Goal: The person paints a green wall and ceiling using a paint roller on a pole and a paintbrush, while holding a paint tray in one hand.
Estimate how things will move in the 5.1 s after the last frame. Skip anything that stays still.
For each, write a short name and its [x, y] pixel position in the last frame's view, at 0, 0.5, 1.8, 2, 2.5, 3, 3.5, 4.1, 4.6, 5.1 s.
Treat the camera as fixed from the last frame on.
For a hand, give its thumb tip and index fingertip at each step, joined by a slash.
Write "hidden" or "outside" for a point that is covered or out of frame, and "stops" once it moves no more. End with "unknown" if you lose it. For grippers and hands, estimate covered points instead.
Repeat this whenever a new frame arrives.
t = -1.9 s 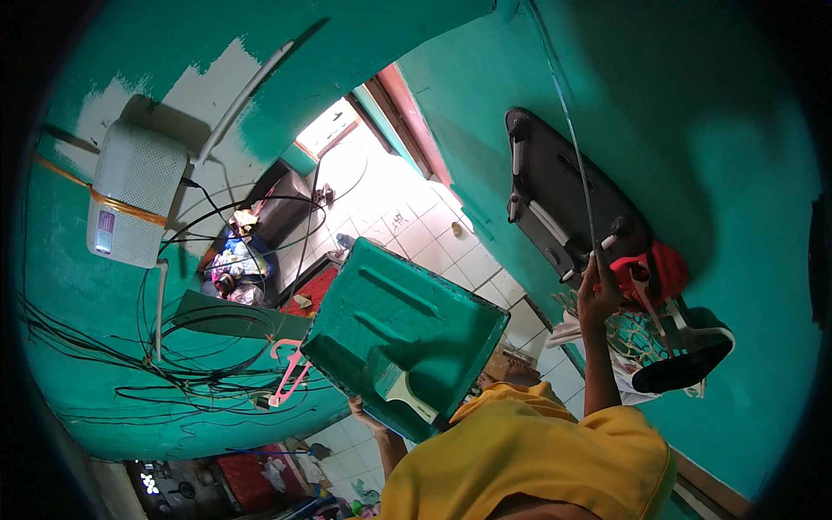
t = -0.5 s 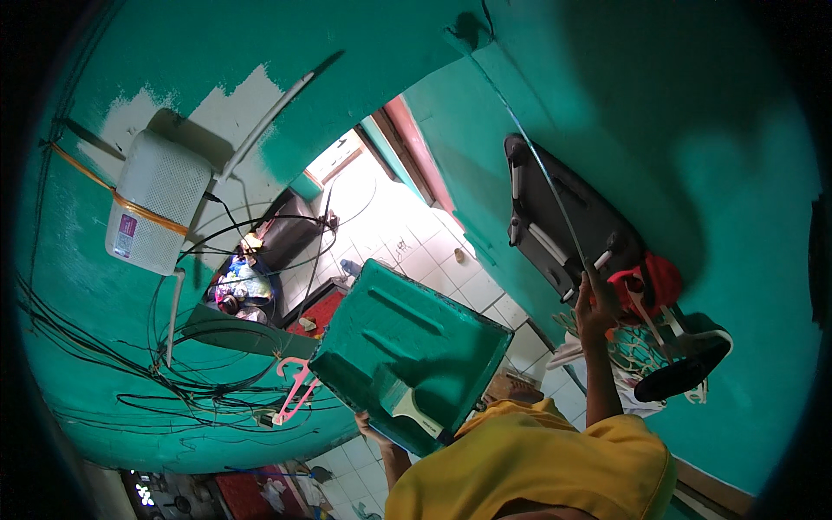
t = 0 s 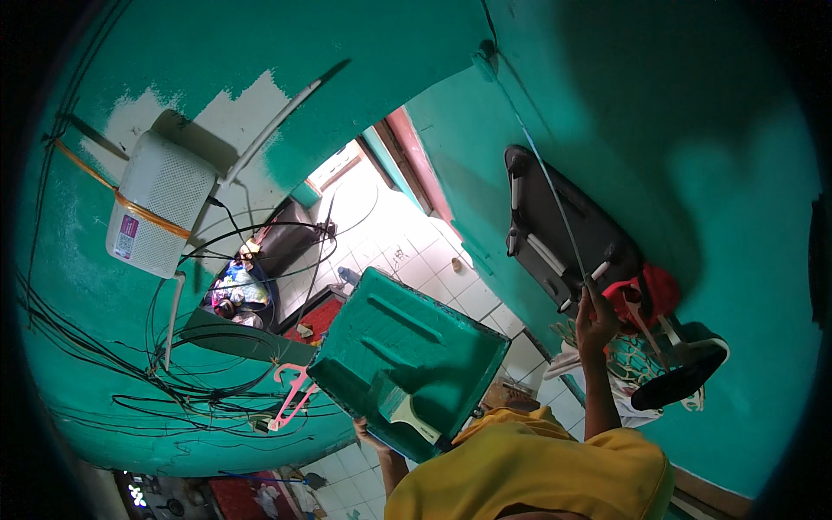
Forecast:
long-handled paint roller: [546, 179] [557, 169] [583, 178] [547, 229] [490, 222] [467, 191] [492, 204] [493, 197] [446, 213] [401, 164]
left hand: [360, 418]/[363, 403] [362, 415]/[366, 401] [365, 416]/[368, 403] [362, 416]/[366, 401] [361, 423]/[364, 407] [361, 424]/[365, 407] [363, 420]/[367, 405] [364, 421]/[368, 407] [366, 423]/[368, 414] [361, 431]/[364, 422]
right hand: [587, 291]/[591, 279] [596, 284]/[602, 271] [592, 319]/[592, 309] [574, 341]/[572, 323] [535, 339]/[532, 315] [510, 303]/[508, 279] [537, 318]/[533, 296] [539, 311]/[534, 290] [509, 313]/[503, 291] [467, 278]/[458, 255]

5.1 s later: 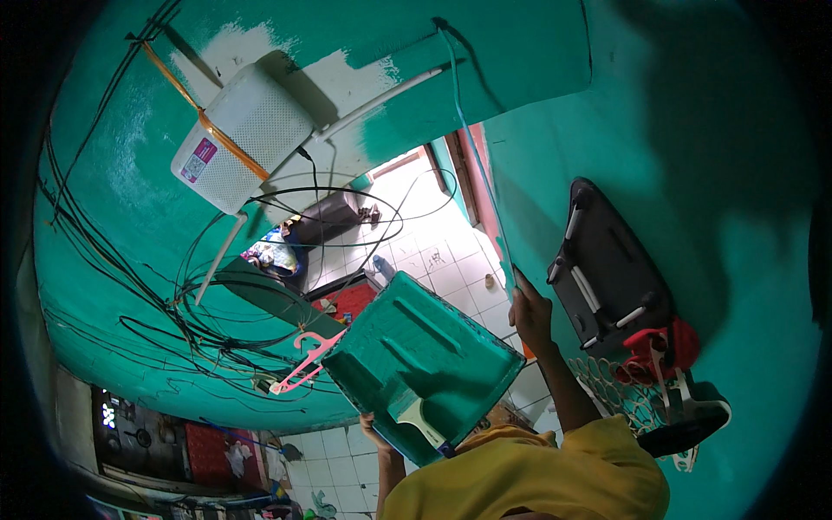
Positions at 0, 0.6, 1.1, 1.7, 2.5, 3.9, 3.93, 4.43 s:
green paint tray: [422, 367] [418, 370] [418, 371] [416, 368] [424, 363] [435, 346] stops
long-handled paint roller: [481, 169] [494, 195] [489, 199] [497, 137] [501, 109] [513, 354] stops
cream-handled paintbrush: [412, 413] [410, 417] [411, 420] [407, 417] [411, 412] [428, 389] stops
left hand: [368, 414]/[373, 407] [365, 419]/[371, 408] [366, 421]/[370, 411] [363, 418]/[367, 410] [368, 412]/[374, 405] [381, 387]/[392, 373] stops
right hand: [517, 291]/[514, 267] [522, 305]/[522, 285] [519, 308]/[517, 288] [518, 260]/[516, 237] [527, 234]/[528, 208] [634, 421]/[627, 410] [632, 424]/[626, 412] [606, 405]/[596, 395]

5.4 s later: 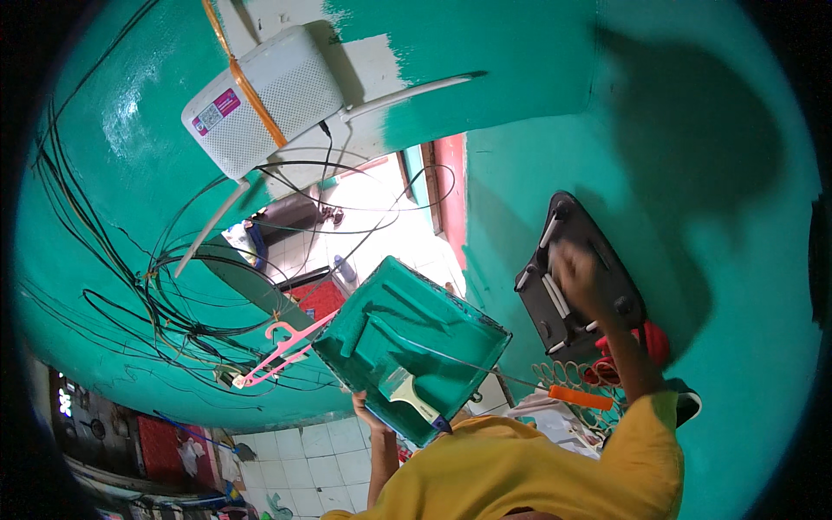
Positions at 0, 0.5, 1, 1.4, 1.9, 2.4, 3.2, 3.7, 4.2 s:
green paint tray: [410, 348] [408, 349] [409, 349] [411, 346] [413, 344] [411, 342] [413, 343] [417, 336] [415, 327]
long-handled paint roller: [465, 363] [452, 360] [448, 356] [451, 358] [451, 355] [452, 353] [455, 355] [487, 359] [546, 369]
cream-handled paintbrush: [407, 393] [404, 392] [405, 392] [406, 389] [407, 388] [407, 386] [404, 383] [409, 375] [407, 365]
left hand: [361, 392]/[371, 376] [361, 394]/[368, 378] [360, 392]/[367, 376] [361, 390]/[370, 373] [363, 387]/[371, 374] [363, 386]/[371, 371] [359, 381]/[369, 367] [365, 371]/[376, 357] [363, 361]/[375, 348]
right hand: [556, 254]/[559, 266] [460, 75]/[472, 89] [456, 73]/[470, 84] [483, 67]/[479, 81] [450, 69]/[485, 57] [485, 67]/[493, 60] [537, 403]/[543, 367] [594, 420]/[584, 399] [650, 431]/[645, 413]

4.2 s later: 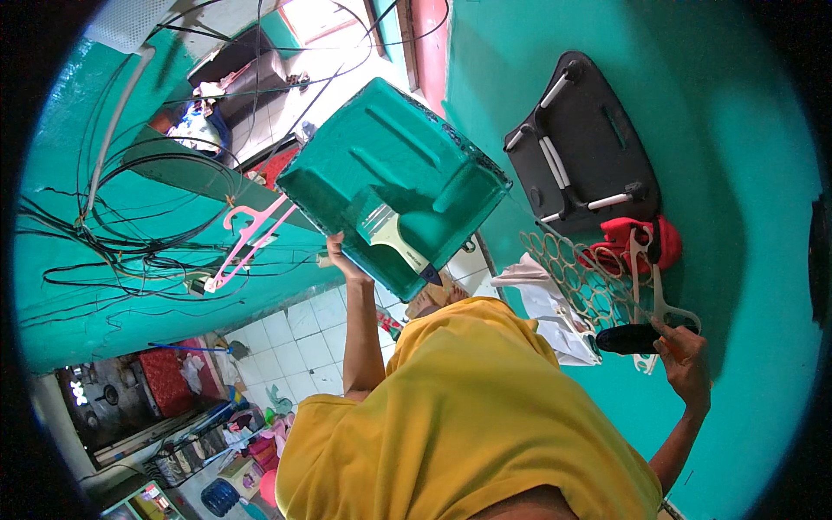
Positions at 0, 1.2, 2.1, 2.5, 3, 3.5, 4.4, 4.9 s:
green paint tray: [394, 187] [404, 177] [401, 162] [406, 153] [413, 146] [414, 149] [411, 142] [417, 125]
long-handled paint roller: [553, 244] [516, 208] [534, 200] [535, 201] [514, 188] [505, 185] [523, 183] [559, 161]
cream-handled paintbrush: [387, 233] [395, 224] [389, 207] [393, 192] [401, 194] [404, 195] [398, 183] [405, 167]
left hand: [336, 233]/[348, 216] [345, 222]/[358, 203] [341, 210]/[354, 191] [347, 193]/[361, 173] [350, 188]/[364, 169] [355, 192]/[370, 171] [349, 183]/[362, 165] [354, 164]/[368, 144]
right hand: [659, 343]/[657, 321] [619, 314]/[615, 292] [628, 320]/[631, 311] [601, 330]/[603, 335] [575, 316]/[584, 303] [571, 310]/[572, 295] [582, 319]/[586, 304] [586, 305]/[578, 318]

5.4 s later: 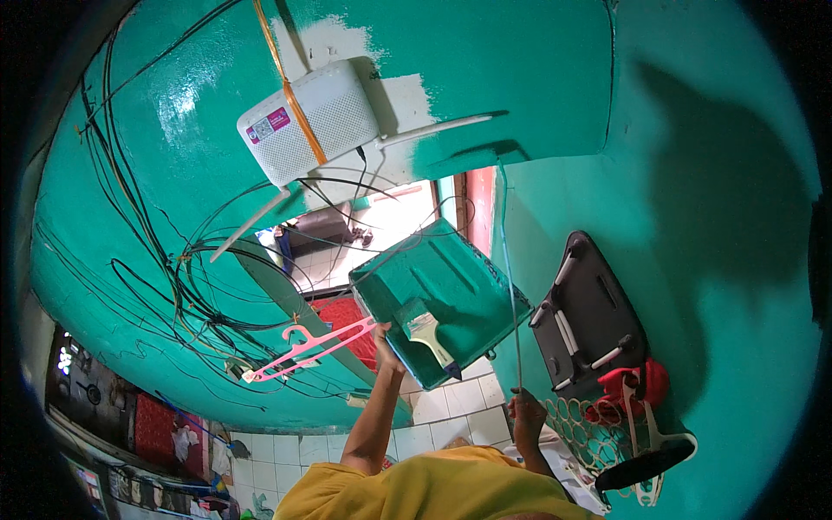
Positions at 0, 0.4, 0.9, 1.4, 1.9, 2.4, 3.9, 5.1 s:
green paint tray: [439, 302] [434, 304] [435, 303] [433, 305] [435, 305] [437, 305] [436, 305] [424, 343]
long-handled paint roller: [511, 286] [488, 281] [479, 281] [473, 255] [477, 268] [477, 275] [516, 341] [486, 371]
cream-handled paintbrush: [425, 333] [417, 335] [418, 335] [415, 336] [418, 336] [419, 335] [421, 336] [416, 378]
left hand: [388, 323]/[403, 312] [380, 326]/[394, 315] [381, 325]/[395, 314] [379, 326]/[394, 315] [381, 327]/[395, 316] [383, 326]/[398, 314] [387, 324]/[400, 314] [378, 372]/[389, 363]
right hand: [516, 397]/[513, 393] [498, 390]/[494, 386] [491, 390]/[485, 387] [478, 378]/[474, 370] [483, 382]/[480, 375] [484, 388]/[481, 382] [546, 451]/[542, 448] [528, 438]/[540, 403]

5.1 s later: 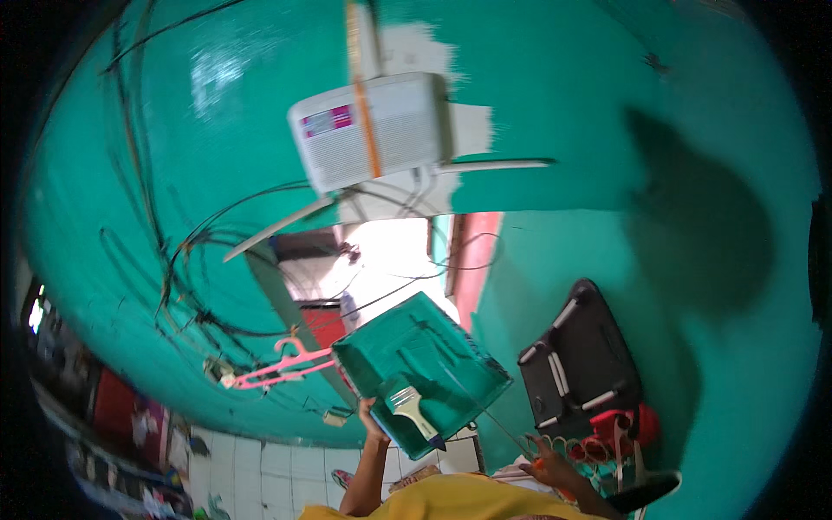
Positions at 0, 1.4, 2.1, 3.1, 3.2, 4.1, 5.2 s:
green paint tray: [421, 373] [378, 398] [373, 404] [379, 400] [381, 400] [385, 394] [403, 387]
long-handled paint roller: [481, 406] [419, 400] [412, 406] [417, 402] [418, 402] [418, 396] [435, 393]
cream-handled paintbrush: [410, 407] [380, 436] [375, 442] [381, 438] [381, 438] [383, 432] [394, 426]
white router with orange strap: [365, 131] [365, 131] [369, 129] [371, 114] [369, 115] [375, 104] [553, 107]
left hand: [371, 397]/[383, 389] [337, 434]/[347, 421] [332, 443]/[340, 428] [338, 437]/[347, 422] [338, 435]/[349, 421] [342, 429]/[351, 416] [353, 418]/[361, 405]
right hand: [520, 471]/[531, 439] [422, 32]/[437, 31] outside outside outside outside outside

